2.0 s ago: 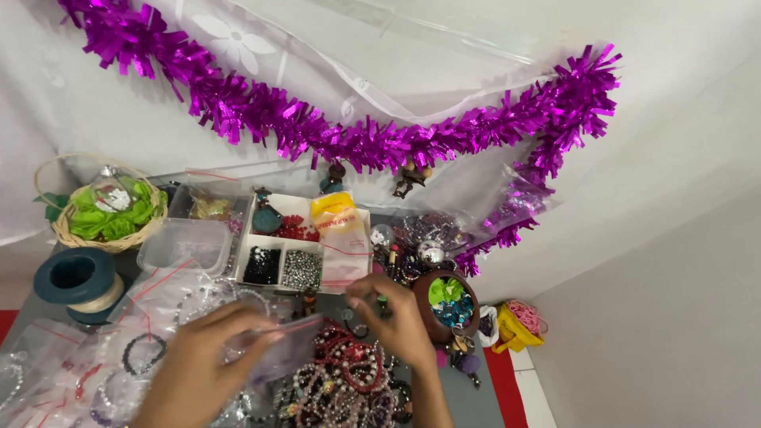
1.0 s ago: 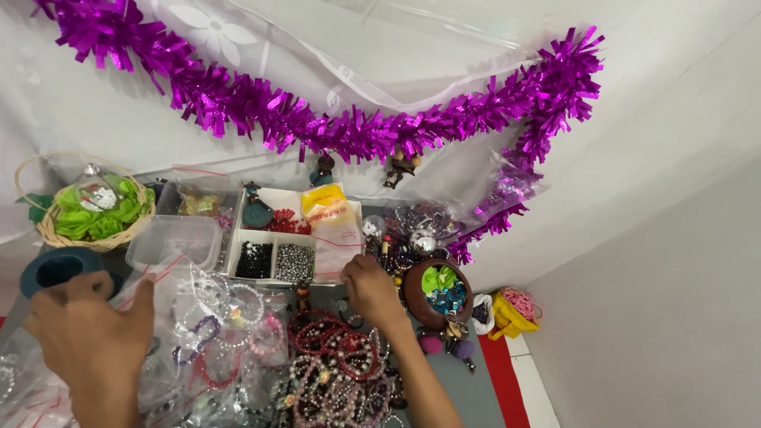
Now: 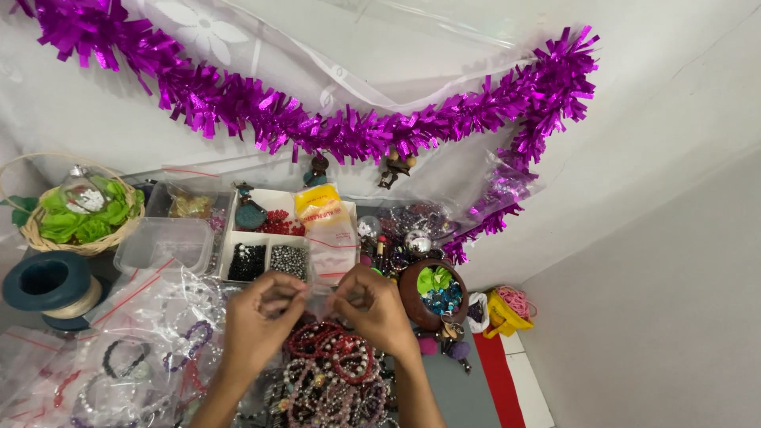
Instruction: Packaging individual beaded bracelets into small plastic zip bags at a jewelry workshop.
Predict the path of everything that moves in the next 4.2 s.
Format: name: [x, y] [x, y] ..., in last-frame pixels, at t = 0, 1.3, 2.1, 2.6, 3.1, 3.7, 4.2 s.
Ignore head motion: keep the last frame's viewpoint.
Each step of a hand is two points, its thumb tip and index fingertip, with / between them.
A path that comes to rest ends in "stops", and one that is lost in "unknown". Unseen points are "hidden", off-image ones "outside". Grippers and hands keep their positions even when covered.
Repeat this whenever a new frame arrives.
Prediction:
clear zip bag with red stripe: [316, 304] [282, 291] [294, 297] [305, 303] [307, 301] [310, 302] [318, 298]
red beaded bracelet: hidden hidden [355, 275] [344, 293] [336, 288] [320, 294] [315, 299]
left hand: [304, 304]/[303, 291] [307, 310]/[289, 261] [309, 323]/[297, 268] [326, 328]/[317, 274] [325, 323]/[316, 273] [333, 318]/[316, 269] [342, 324]/[322, 267]
right hand: [333, 299]/[340, 301] [333, 385]/[334, 356] [376, 279]/[368, 264] [353, 275]/[340, 266] [363, 282]/[338, 267] [340, 284]/[342, 271] [339, 288]/[334, 280]

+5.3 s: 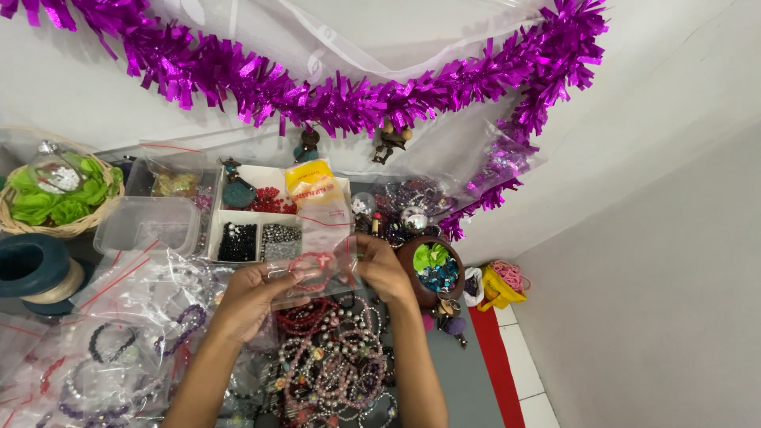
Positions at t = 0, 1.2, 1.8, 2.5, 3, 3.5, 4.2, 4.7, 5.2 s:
clear zip bag with red stripe: [312, 273] [301, 264] [300, 260] [294, 256] [300, 259] [307, 265] [312, 270] [314, 272] [321, 279]
red beaded bracelet: [309, 271] [297, 264] [295, 262] [290, 261] [295, 264] [303, 268] [306, 273] [310, 275] [321, 282]
left hand: [297, 278]/[298, 266] [276, 266]/[277, 258] [283, 263]/[285, 257] [274, 264]/[275, 256] [283, 265]/[285, 258] [291, 271]/[291, 261] [293, 278]/[293, 265] [295, 287]/[297, 272] [313, 284]/[295, 245]
right hand: [335, 268]/[338, 250] [341, 266]/[341, 263] [343, 270]/[342, 266] [336, 272]/[337, 269] [335, 266]/[339, 264] [338, 254]/[342, 251] [340, 244]/[341, 244] [348, 243]/[347, 244] [336, 263]/[337, 259]

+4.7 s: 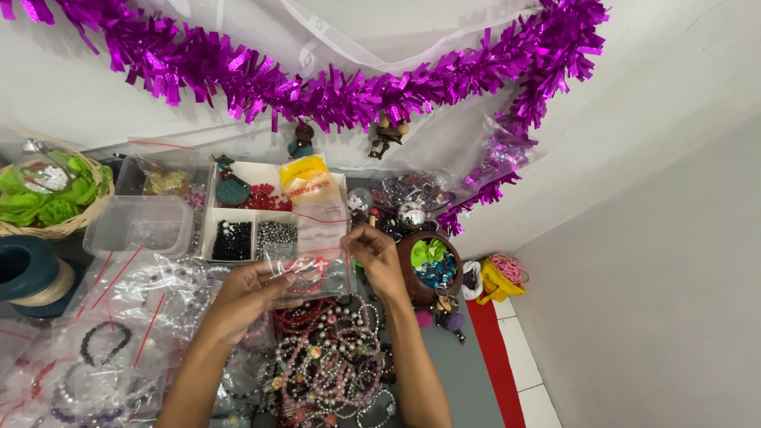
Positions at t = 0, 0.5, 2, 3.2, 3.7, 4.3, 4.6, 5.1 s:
clear zip bag with red stripe: [309, 271] [317, 279] [313, 292] [298, 298] [305, 302] [150, 307] [151, 303] [155, 291]
red beaded bracelet: [306, 275] [317, 281] [306, 301] [298, 308] [303, 312] [162, 313] [168, 309] [171, 295]
left hand: [291, 287]/[292, 271] [308, 284]/[289, 244] [295, 278]/[266, 227] [305, 290]/[302, 276] [287, 296]/[290, 285] [96, 287]/[93, 292] [84, 288]/[78, 300] [107, 284]/[74, 280]
right hand: [344, 241]/[343, 242] [331, 262]/[332, 259] [342, 259]/[342, 261] [314, 284]/[316, 278] [331, 283]/[329, 280] [334, 260]/[330, 250] [330, 257]/[328, 249] [336, 256]/[332, 243]

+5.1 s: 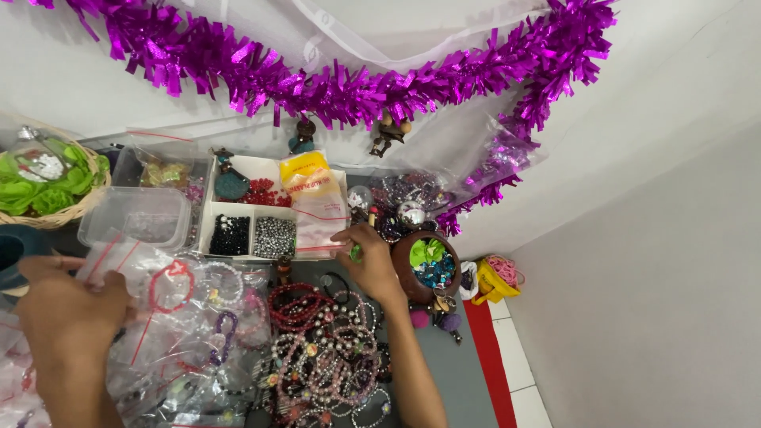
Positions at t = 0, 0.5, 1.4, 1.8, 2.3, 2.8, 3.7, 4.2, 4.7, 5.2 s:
clear zip bag with red stripe: [321, 233] [321, 233] [324, 234] [322, 232] [300, 275] [304, 284] [306, 283] [278, 268] [268, 263] [279, 274]
black beaded bracelet with pale charm: [334, 287] [334, 287] [334, 287] [334, 287] [334, 287] [334, 287] [334, 287] [334, 287] [333, 282] [350, 268]
left hand: [106, 275]/[72, 270] [133, 261]/[55, 252] [262, 271]/[228, 243] [290, 281]/[283, 259] [298, 285]/[298, 276] [295, 293]/[292, 298] [333, 320]/[311, 234] [301, 299]/[280, 232] [291, 292]/[264, 219] [303, 305]/[283, 238]
right hand: [337, 252]/[334, 240] [335, 256]/[329, 254] [341, 239]/[338, 234] [340, 244]/[333, 242] [314, 285]/[325, 268] [319, 273]/[324, 272] [325, 284]/[313, 264] [358, 279]/[352, 262] [326, 281]/[340, 281] [357, 277]/[355, 270]

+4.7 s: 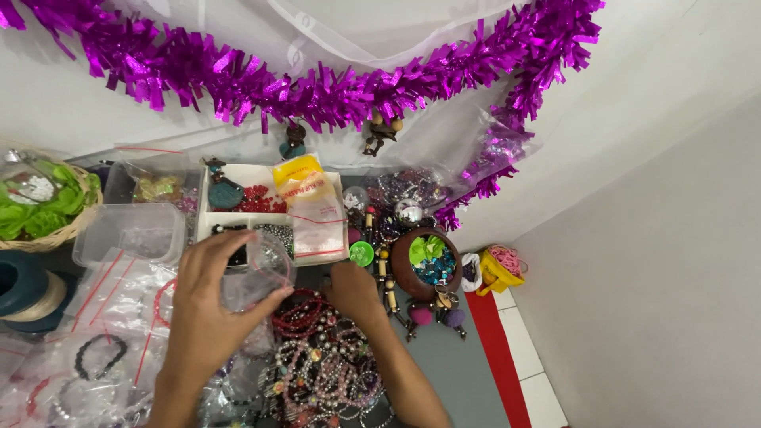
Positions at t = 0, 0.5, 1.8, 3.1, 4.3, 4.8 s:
clear zip bag with red stripe: [259, 276] [272, 285] [300, 293] [311, 256] [279, 250] [267, 254]
black beaded bracelet with pale charm: [332, 287] [344, 274] [313, 282] [319, 275] [304, 272] [300, 270]
left hand: [286, 302]/[252, 231] [299, 315]/[274, 248] [326, 311]/[304, 255] [312, 294]/[306, 273] [304, 276]/[293, 263] [290, 271]/[286, 263]
right hand: [324, 286]/[338, 285] [352, 283]/[349, 275] [326, 288]/[328, 271] [333, 279]/[339, 232] [326, 281]/[323, 269] [307, 287]/[307, 283]

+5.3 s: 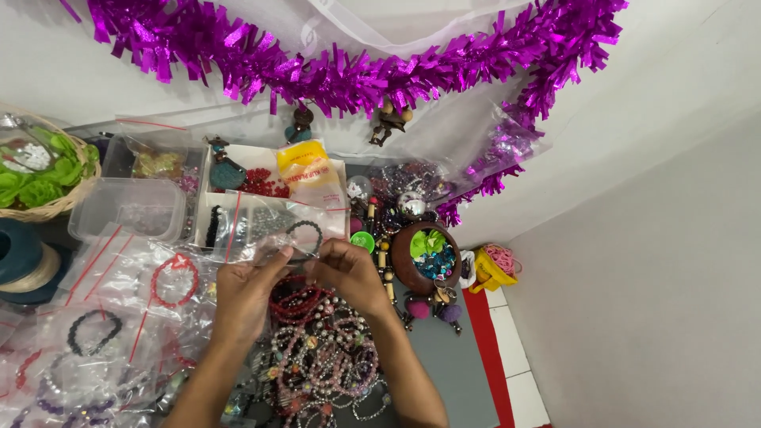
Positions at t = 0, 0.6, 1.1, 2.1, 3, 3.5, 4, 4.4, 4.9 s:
clear zip bag with red stripe: [269, 233] [267, 240] [268, 235] [307, 267] [339, 257] [361, 243] [343, 243] [319, 244] [306, 242]
black beaded bracelet with pale charm: [302, 239] [288, 239] [288, 243] [308, 288] [339, 284] [354, 268] [326, 266] [294, 264] [281, 259]
left hand: [294, 250]/[293, 260] [293, 253]/[287, 245] [274, 248]/[282, 232] [299, 297]/[293, 236] [305, 278]/[316, 240] [274, 264]/[279, 286] [321, 273]/[323, 254] [289, 254]/[293, 246] [290, 257]/[276, 242]
right hand: [304, 267]/[313, 263] [302, 263]/[305, 262] [313, 260]/[315, 255] [312, 276]/[312, 255] [342, 253]/[346, 246] [369, 238]/[371, 228] [359, 240]/[359, 230] [357, 235]/[362, 229] [348, 234]/[348, 231]

